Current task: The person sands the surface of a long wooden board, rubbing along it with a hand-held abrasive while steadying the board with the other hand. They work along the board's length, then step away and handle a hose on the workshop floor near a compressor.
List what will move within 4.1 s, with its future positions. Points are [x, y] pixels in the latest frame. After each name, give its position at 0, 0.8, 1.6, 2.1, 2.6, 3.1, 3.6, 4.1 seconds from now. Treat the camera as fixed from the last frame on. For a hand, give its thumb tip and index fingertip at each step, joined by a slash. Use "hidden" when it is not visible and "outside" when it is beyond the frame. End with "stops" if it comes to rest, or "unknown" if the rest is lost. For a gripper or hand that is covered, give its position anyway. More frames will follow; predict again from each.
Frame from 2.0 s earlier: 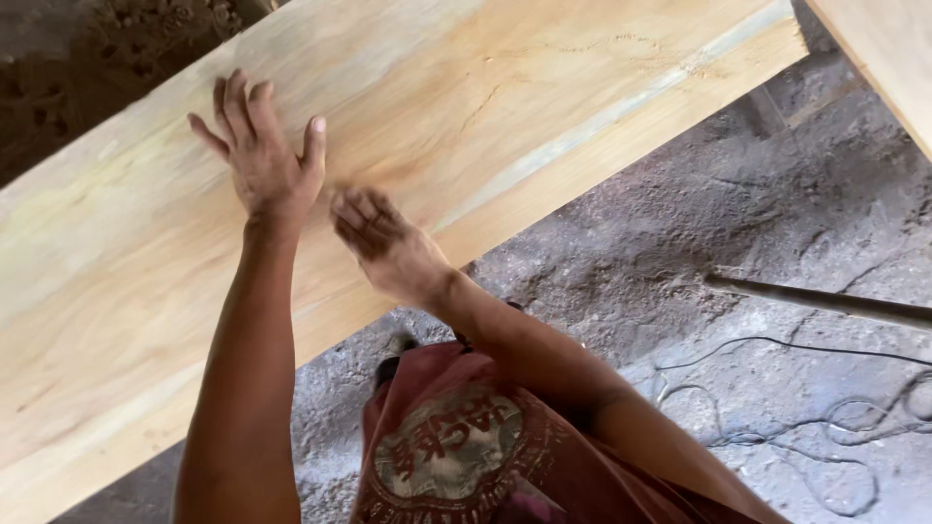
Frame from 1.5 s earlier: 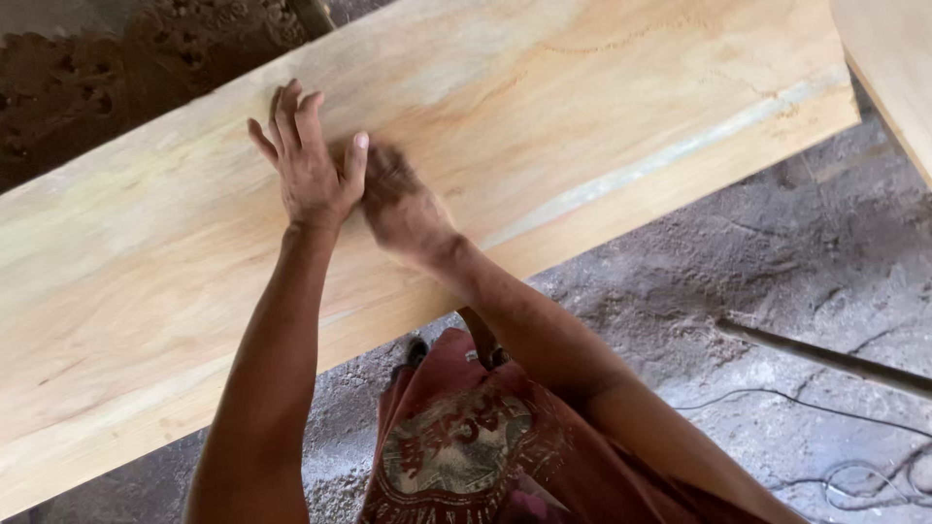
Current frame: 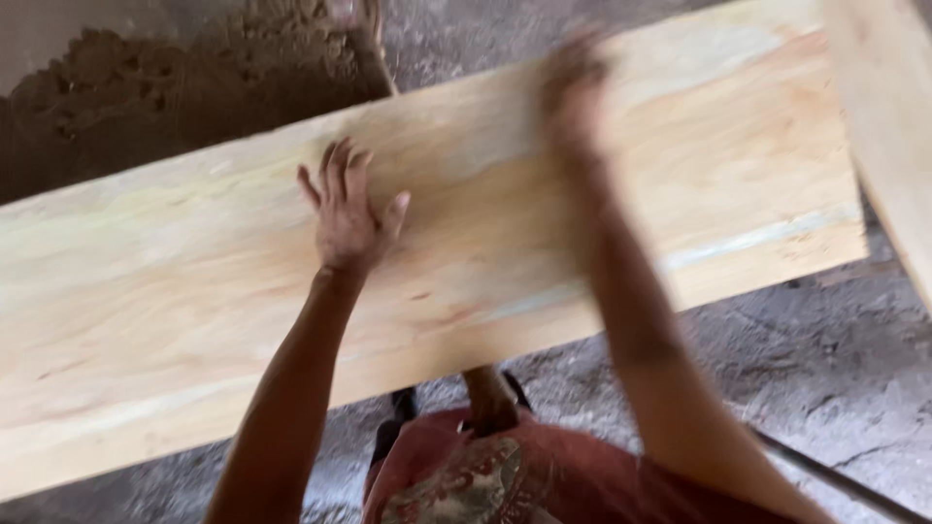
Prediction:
reddish-brown sandpaper piece: hidden hidden hidden hidden hidden hidden [359, 453] [244, 476]
left hand: [405, 193]/[366, 153] [399, 198]/[362, 160] [396, 189]/[357, 153] [390, 189]/[353, 154] [365, 184]/[337, 149] [381, 175]/[362, 163] [336, 451]/[389, 429] [217, 491]/[249, 429]
right hand: [553, 72]/[565, 26] [766, 103]/[800, 72] [703, 183]/[729, 153] [704, 252]/[704, 242] [552, 300]/[557, 267] [545, 288]/[562, 246] [359, 446]/[369, 417] [247, 432]/[271, 408]

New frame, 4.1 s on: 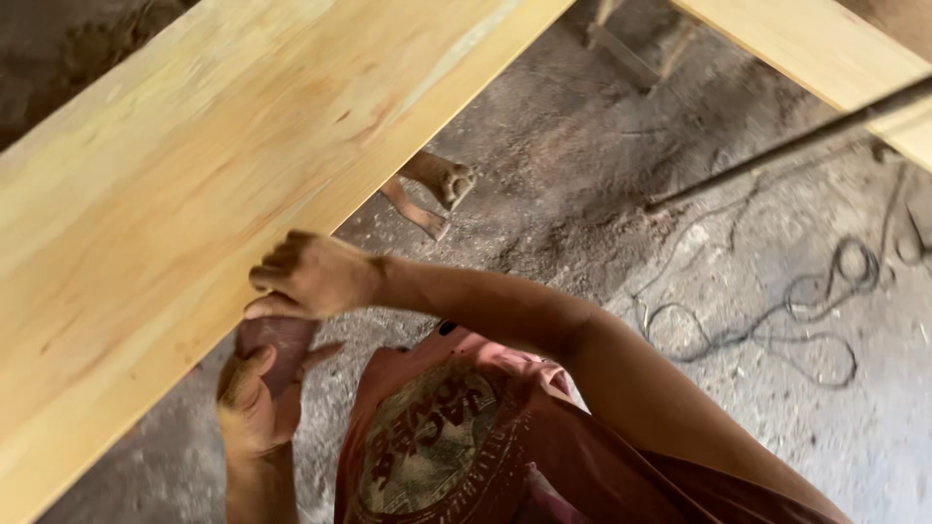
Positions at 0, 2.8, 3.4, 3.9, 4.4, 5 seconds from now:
left hand: [256, 348]/[257, 299] [271, 320]/[248, 308] [243, 275]/[205, 253] outside outside outside

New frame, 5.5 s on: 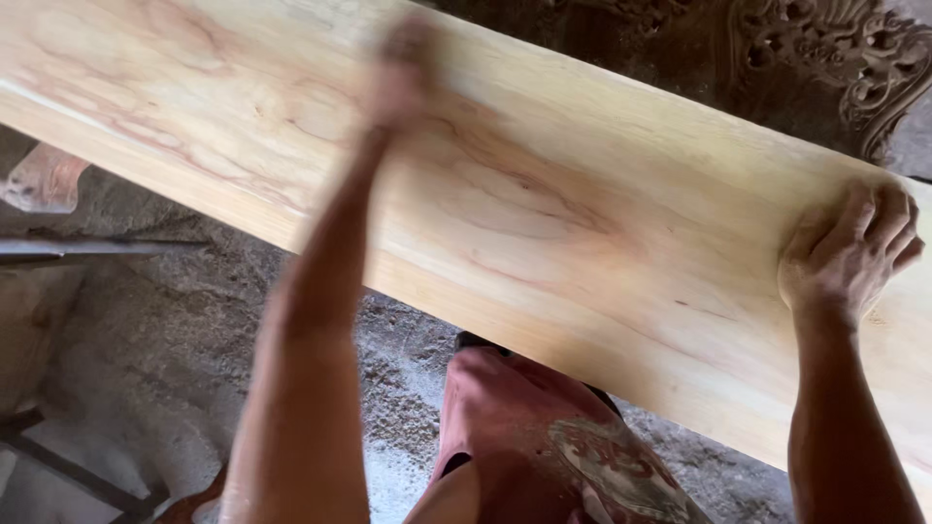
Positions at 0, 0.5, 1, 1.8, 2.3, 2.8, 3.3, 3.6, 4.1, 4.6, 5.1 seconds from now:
reddish-brown sandpaper piece: hidden hidden hidden hidden hidden [594, 232] [847, 295] hidden hidden hidden hidden
left hand: [447, 45]/outside [517, 74]/[515, 22] [637, 129]/[652, 78] [376, 46]/[354, 6] [635, 180]/[633, 155] [553, 211]/[570, 208] [632, 232]/[625, 213] [559, 112]/[537, 65] [559, 129]/[527, 78] [543, 118]/[525, 80] [556, 125]/[528, 80]
right hand: [828, 212]/[855, 190] [829, 224]/[852, 192] [841, 230]/[859, 199] [859, 234]/[896, 208] outside [664, 329]/[674, 260] [856, 341]/[866, 285] [917, 275]/outside outside [807, 210]/[841, 167] [654, 183]/[670, 141]

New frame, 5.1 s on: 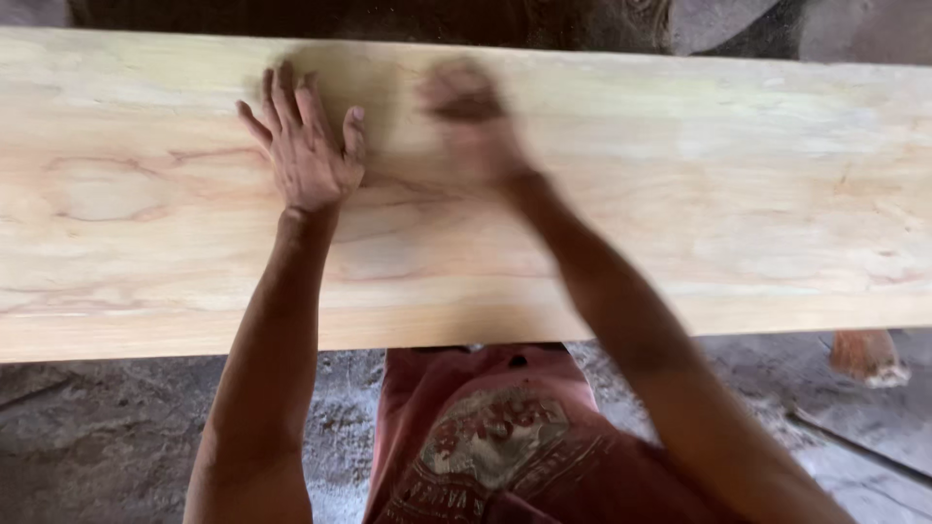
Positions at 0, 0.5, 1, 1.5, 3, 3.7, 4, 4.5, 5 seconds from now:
left hand: [355, 102]/[310, 67] [363, 105]/[312, 65] [362, 105]/[313, 67] [364, 105]/[315, 66] [370, 108]/[322, 54] [343, 99]/[299, 50] [349, 107]/[288, 55] [334, 100]/[281, 46] unknown
right hand: [473, 125]/[470, 81] [463, 126]/[456, 84] [531, 123]/[525, 85] [508, 112]/[502, 77] [622, 111]/[627, 87] [449, 158]/[443, 144] [801, 169]/[810, 154] [816, 229]/[823, 219] [730, 273]/[730, 268]

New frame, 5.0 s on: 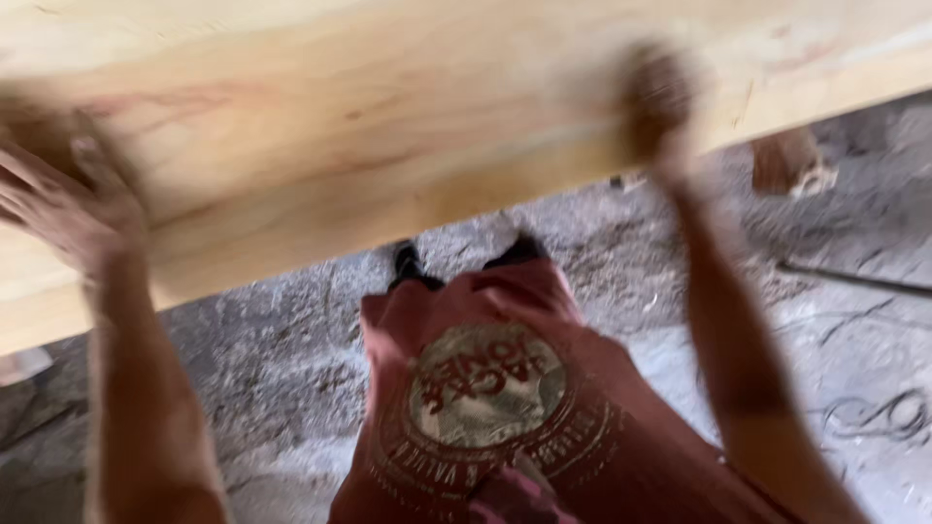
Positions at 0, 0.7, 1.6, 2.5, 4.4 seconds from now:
right hand: [632, 114]/[629, 107] [646, 236]/[661, 213] outside outside outside

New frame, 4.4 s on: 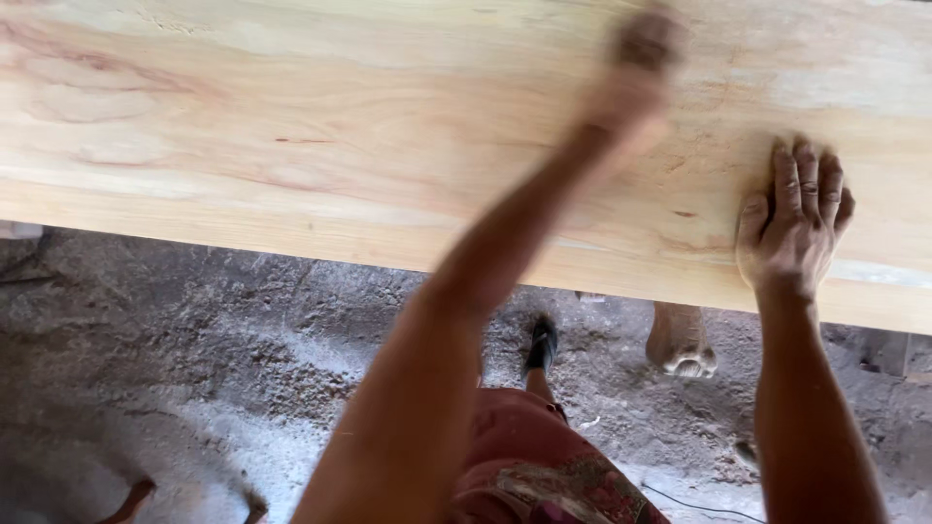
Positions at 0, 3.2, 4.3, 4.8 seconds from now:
left hand: [627, 78]/[653, 16] [419, 66]/[413, 13] [623, 34]/outside [731, 165]/[765, 116]
right hand: [762, 186]/[784, 141] outside outside unknown

